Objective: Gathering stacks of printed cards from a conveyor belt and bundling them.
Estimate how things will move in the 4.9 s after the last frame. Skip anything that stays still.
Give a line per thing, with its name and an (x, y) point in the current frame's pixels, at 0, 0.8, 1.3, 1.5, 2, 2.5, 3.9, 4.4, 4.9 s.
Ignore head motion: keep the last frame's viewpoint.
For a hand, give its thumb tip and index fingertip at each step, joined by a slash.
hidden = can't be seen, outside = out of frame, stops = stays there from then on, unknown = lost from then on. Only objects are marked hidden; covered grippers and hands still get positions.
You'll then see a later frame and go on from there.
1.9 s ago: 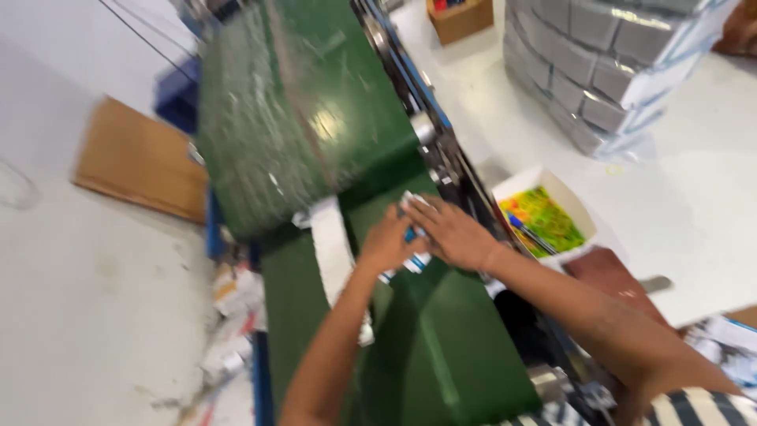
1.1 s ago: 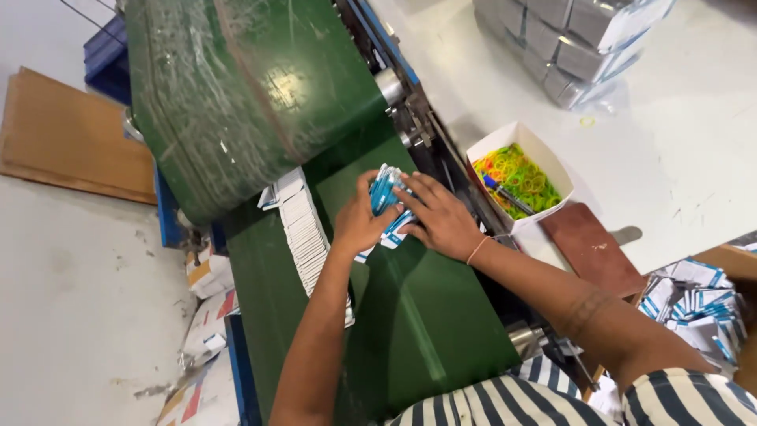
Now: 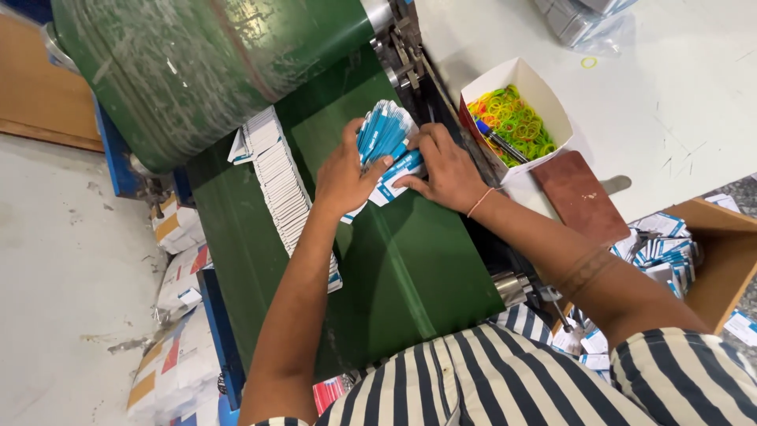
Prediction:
bundle of blue and white cards: (384, 148) (376, 89) (344, 106) (342, 105) (350, 136) (342, 163) (548, 208) (712, 309) (699, 314)
left hand: (389, 158)/(359, 118) (382, 80)/(360, 45) (360, 114)/(342, 83) (368, 133)/(343, 96) (376, 157)/(326, 113) (369, 192)/(324, 143) (517, 231)/(516, 184) (532, 279)/(543, 267) (515, 282)/(522, 269)
right hand: (396, 186)/(412, 144) (374, 120)/(392, 69) (362, 140)/(361, 94) (365, 147)/(356, 97) (365, 179)/(325, 112) (367, 179)/(328, 135) (528, 227)/(546, 171) (670, 304)/(712, 318) (637, 295)/(685, 335)

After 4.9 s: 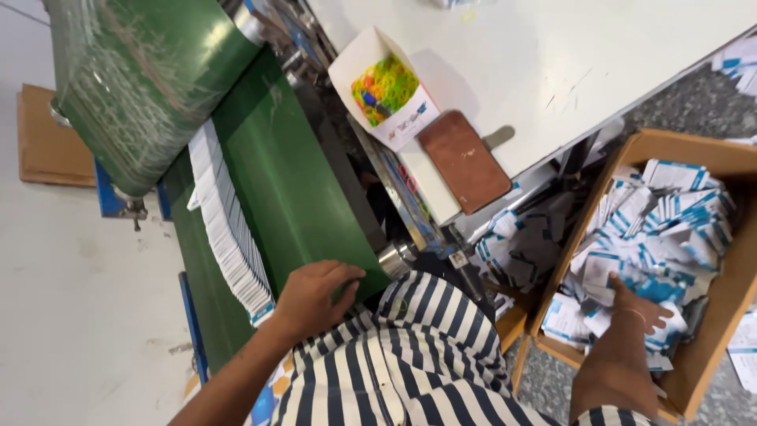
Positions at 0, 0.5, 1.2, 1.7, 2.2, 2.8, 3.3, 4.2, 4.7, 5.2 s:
bundle of blue and white cards: (234, 254) (234, 254) (234, 254) (248, 271) (229, 258) (244, 294) (253, 118) (249, 127) (244, 120) (256, 129)
left hand: (355, 289)/(360, 277) (350, 312)/(353, 303) (225, 300)/(215, 284) (216, 318)/(215, 306) (175, 262)/(206, 252) (231, 331)/(197, 295) (235, 134)/(196, 91) (232, 117)/(206, 110) (228, 120)/(202, 108) (229, 121)/(208, 111)
right hand: (617, 279)/(678, 320) (651, 257)/(664, 254) (212, 275)/(238, 260) (175, 279)/(164, 252) (159, 260)/(152, 240) (214, 321)/(197, 288) (239, 122)/(227, 95) (237, 134)/(227, 112) (226, 141)/(211, 111) (242, 138)/(237, 123)

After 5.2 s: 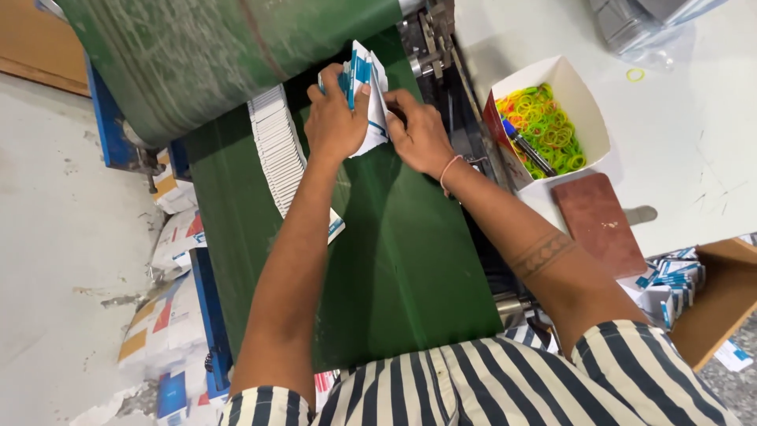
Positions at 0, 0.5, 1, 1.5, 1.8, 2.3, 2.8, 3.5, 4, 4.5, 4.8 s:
bundle of blue and white cards: (364, 99) (369, 97) (373, 99) (370, 103) (369, 102) (371, 105) (371, 107) (381, 117) (379, 122) (394, 136) (384, 135)
left hand: (365, 88)/(337, 66) (365, 89)/(336, 67) (364, 92)/(339, 71) (364, 87)/(340, 71) (377, 97)/(341, 76) (371, 92)/(342, 77) (366, 95)/(343, 78) (376, 106)/(356, 90) (385, 105)/(357, 89) (399, 125)/(378, 94) (404, 138)/(370, 100)
right hand: (387, 115)/(384, 95) (375, 108)/(382, 50) (376, 112)/(409, 87) (389, 128)/(384, 112) (388, 132)/(387, 115) (387, 136)/(386, 120) (387, 142)/(385, 122) (388, 126)/(384, 89) (401, 132)/(398, 111) (412, 136)/(380, 83) (408, 138)/(374, 85)

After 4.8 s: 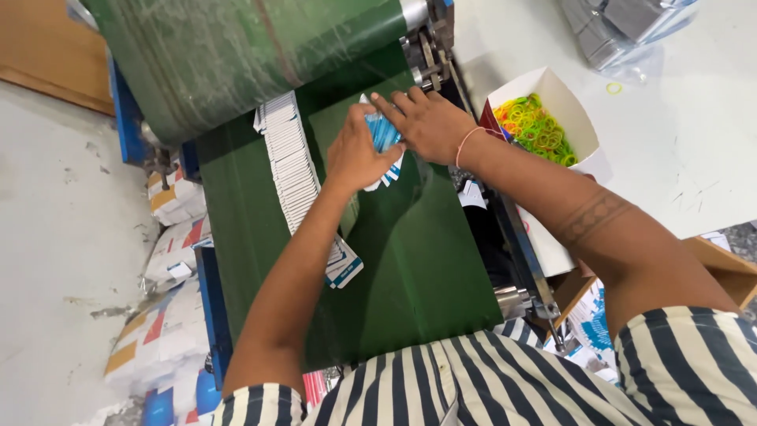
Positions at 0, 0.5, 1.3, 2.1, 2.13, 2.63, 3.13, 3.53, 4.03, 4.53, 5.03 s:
bundle of blue and white cards: (381, 140) (389, 151) (378, 166) (382, 173) (381, 174) (387, 172) outside (712, 110) hidden hidden hidden
left hand: (399, 144)/(369, 108) (402, 175)/(364, 125) (393, 187)/(352, 126) (384, 199)/(371, 134) (386, 199)/(371, 135) (391, 197)/(367, 131) (373, 277)/(370, 266) (417, 298)/(417, 286) (364, 297)/(362, 289) (289, 296)/(284, 281) (339, 311)/(306, 283)
right hand: (403, 144)/(374, 94) (409, 177)/(367, 115) (374, 185)/(367, 133) (381, 202)/(370, 148) (382, 203)/(370, 148) (399, 195)/(380, 155) (724, 123)/outside (690, 135)/outside unknown

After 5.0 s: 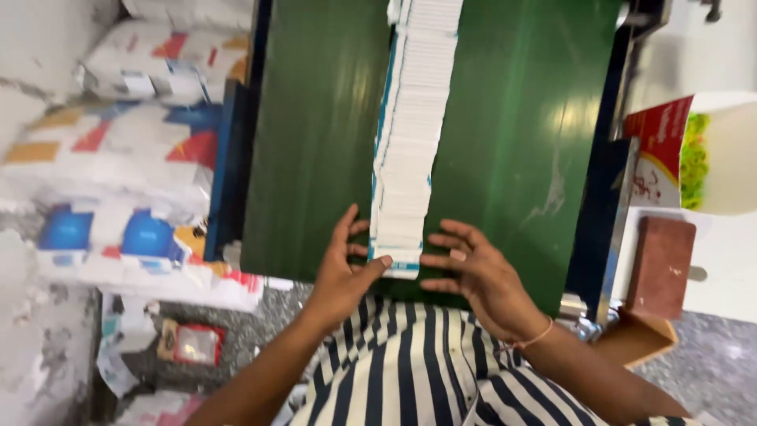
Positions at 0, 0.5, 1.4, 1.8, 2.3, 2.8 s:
bundle of blue and white cards: (408, 148) (393, 169) (389, 176) (551, 70) (540, 59) (542, 64)
left hand: (387, 261)/(353, 209) (377, 207)/(349, 180) (375, 197)/(359, 156) (519, 126)/(541, 62) (565, 36)/outside (576, 47)/outside
right hand: (452, 253)/(442, 223) (403, 132)/(412, 71) (389, 203)/(405, 157) (550, 139)/(599, 80) (558, 71)/(575, 46) (571, 70)/(581, 55)

